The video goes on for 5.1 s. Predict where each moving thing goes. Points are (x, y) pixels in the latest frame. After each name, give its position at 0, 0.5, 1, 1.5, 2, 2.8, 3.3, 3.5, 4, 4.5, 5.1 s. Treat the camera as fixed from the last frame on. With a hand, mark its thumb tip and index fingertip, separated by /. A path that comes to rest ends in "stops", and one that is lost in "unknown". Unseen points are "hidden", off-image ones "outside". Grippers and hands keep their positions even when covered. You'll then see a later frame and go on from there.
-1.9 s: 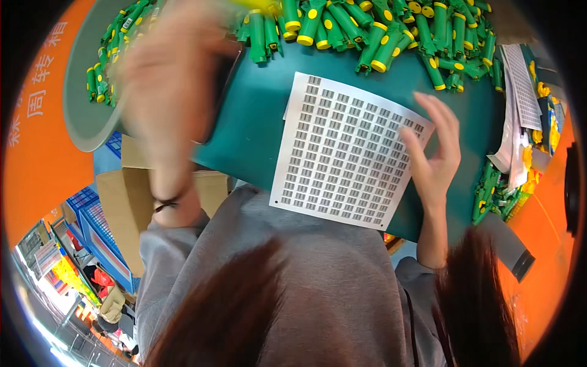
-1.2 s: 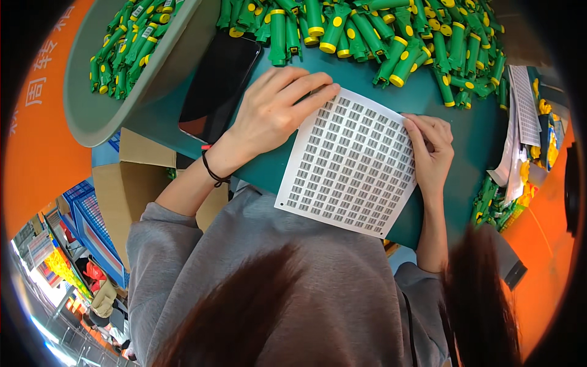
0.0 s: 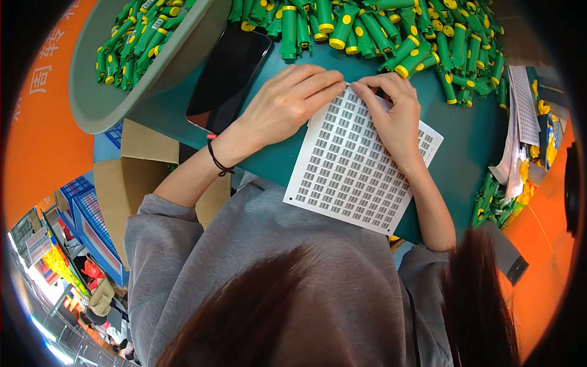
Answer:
white barcode label sheet: (358, 163) (365, 166) (365, 166) (365, 166) (365, 166) (360, 161) (359, 166) (367, 171) (361, 170) (361, 169) (354, 162)
green tube with yellow cap: (413, 60) (413, 60) (408, 115) (406, 130) (400, 130) hidden hidden hidden hidden hidden hidden
small barcode sticker: (348, 84) (338, 74) (418, 122) (428, 139) (421, 137) hidden hidden hidden hidden hidden hidden
left hand: (321, 101)/(339, 84) (329, 76)/(327, 68) (402, 117)/(403, 106) (412, 132)/(413, 124) (408, 134)/(407, 123) (225, 26)/outside (313, 108)/(303, 77) (318, 118)/(307, 78) (331, 127)/(342, 93) (338, 108)/(336, 106) (352, 119)/(359, 99)
right hand: (358, 89)/(361, 86) (414, 87)/(397, 65) (425, 133)/(436, 107) (416, 151)/(428, 124) (411, 152)/(421, 124) (429, 155)/(442, 138) (411, 150)/(427, 130) (418, 151)/(426, 132) (424, 158)/(429, 138) (422, 145)/(423, 143) (416, 139)/(411, 128)

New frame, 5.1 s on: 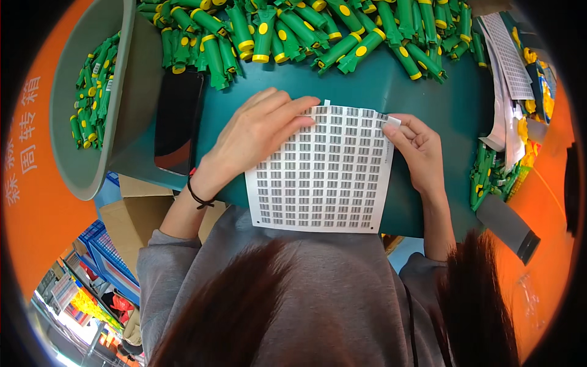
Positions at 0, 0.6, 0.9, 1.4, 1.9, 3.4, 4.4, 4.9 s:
white barcode label sheet: (320, 169) (317, 171) (315, 171) (319, 171) (317, 192) (316, 170) (309, 168) (305, 168)
left hand: (307, 126)/(309, 104) (366, 129)/(373, 114) (371, 128)/(377, 115) (366, 126)/(370, 109) (339, 134)/(345, 121) (326, 137)/(329, 103) (297, 120)/(287, 89) (286, 120)/(274, 87)
right hand: (386, 128)/(380, 117) (387, 134)/(386, 115) (384, 138)/(392, 108) (396, 132)/(392, 119) (367, 136)/(361, 121) (350, 124)/(345, 98) (330, 123)/(313, 96) (308, 121)/(292, 95)

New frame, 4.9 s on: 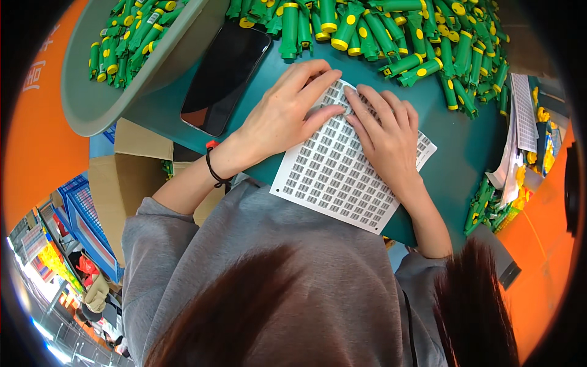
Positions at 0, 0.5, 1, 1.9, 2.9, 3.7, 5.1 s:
green tube with yellow cap: (420, 72) (420, 72) (420, 72) (403, 130) (409, 142) (390, 115) hidden
small barcode sticker: hidden hidden hidden (416, 80) (425, 152) hidden hidden
left hand: (337, 110)/(337, 75) (326, 100)/(330, 87) (360, 119)/(375, 111) (403, 133)/(408, 75) (416, 146)/(413, 138) (409, 120)/(396, 123) (434, 174)/(462, 115)
right hand: (353, 117)/(349, 88) (419, 145)/(428, 129) (422, 143)/(423, 136) (412, 149)/(420, 125) (409, 163)/(424, 136) (412, 152)/(427, 124) (414, 158)/(453, 148)

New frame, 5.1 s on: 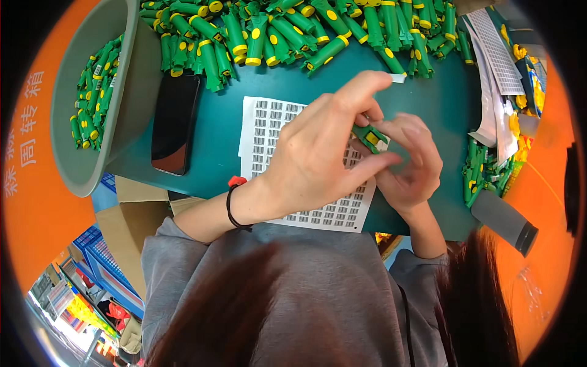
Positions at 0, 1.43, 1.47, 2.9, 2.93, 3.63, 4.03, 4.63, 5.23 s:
green tube with yellow cap: (371, 138) (362, 129) (362, 129) hidden hidden hidden hidden hidden hidden
green tube with yellow cap: (392, 61) (392, 61) (392, 61) (392, 61) (392, 61) (360, 112) (354, 124) (351, 128) (351, 129)
small barcode sticker: (396, 79) (379, 133) (379, 133) hidden hidden hidden hidden hidden hidden
small barcode sticker: hidden hidden hidden hidden hidden (372, 91) (378, 131) (373, 133) (372, 133)
left hand: (385, 155)/(378, 79) (364, 129)/(361, 119) (364, 129)/(361, 119) (339, 124)/(345, 117) (339, 123)/(343, 116) (360, 123)/(355, 83) (364, 133)/(361, 123) (357, 131)/(353, 123) (353, 132)/(350, 123)
right hand: (366, 143)/(396, 119) (372, 148)/(382, 114) (372, 148)/(382, 114) (376, 125)/(379, 115) (382, 117)/(387, 104) (388, 127)/(386, 108) (375, 145)/(384, 115) (373, 148)/(380, 116) (371, 148)/(377, 116)

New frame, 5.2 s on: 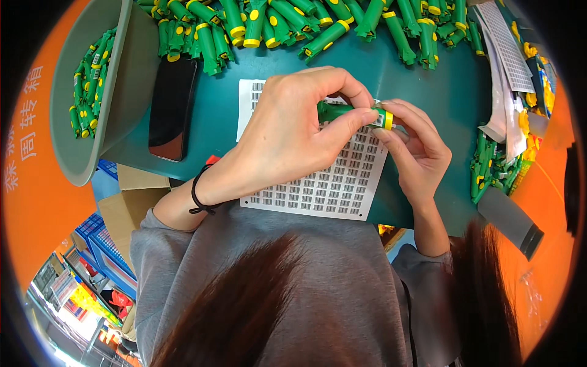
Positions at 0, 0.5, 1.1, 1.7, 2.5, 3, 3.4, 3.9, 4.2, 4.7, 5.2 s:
green tube with yellow cap: hidden hidden hidden hidden (374, 112) (369, 125) (367, 126) (375, 124) (368, 121) (366, 121) (358, 124)
left hand: (358, 117)/(354, 107) (372, 122)/(366, 126) (336, 100)/(347, 79) (356, 105)/(356, 97) (368, 110)/(367, 83) (378, 126)/(377, 116) (371, 123)/(372, 114) (378, 114)/(386, 101) (368, 123)/(380, 112) (367, 113)/(381, 94) (360, 128)/(367, 112)
right hand: (377, 135)/(383, 102) (374, 138)/(381, 104) (387, 120)/(388, 110) (430, 43)/(434, 21) (392, 132)/(395, 97) (381, 145)/(390, 107) (379, 144)/(387, 109) (383, 140)/(387, 106) (383, 136)/(388, 104) (380, 143)/(388, 107) (375, 144)/(380, 109)

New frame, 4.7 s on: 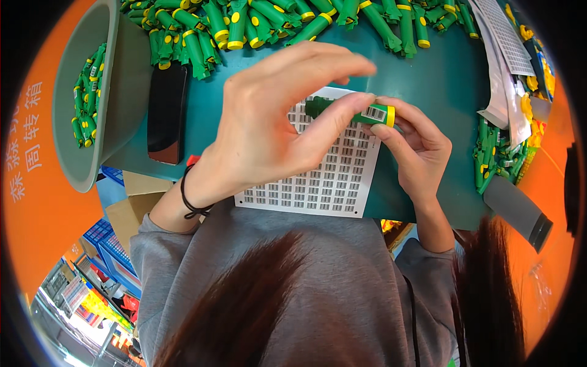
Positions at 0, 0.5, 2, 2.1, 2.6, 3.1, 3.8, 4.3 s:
green tube with yellow cap: (352, 111) (345, 115) (347, 118) (347, 121) (109, 60) hidden hidden hidden
left hand: (351, 102)/(363, 81) (346, 118)/(351, 101) (354, 114)/(348, 108) (361, 115)/(352, 113) (140, 47)/(147, 42) (362, 106)/(363, 96) (355, 106)/(360, 98) (357, 105)/(361, 95)
right hand: (372, 133)/(377, 95) (367, 135)/(368, 98) (366, 137)/(367, 100) (367, 139)/(369, 103) (394, 108)/(396, 85) (382, 117)/(385, 109) (380, 115)/(383, 108) (387, 108)/(387, 98)

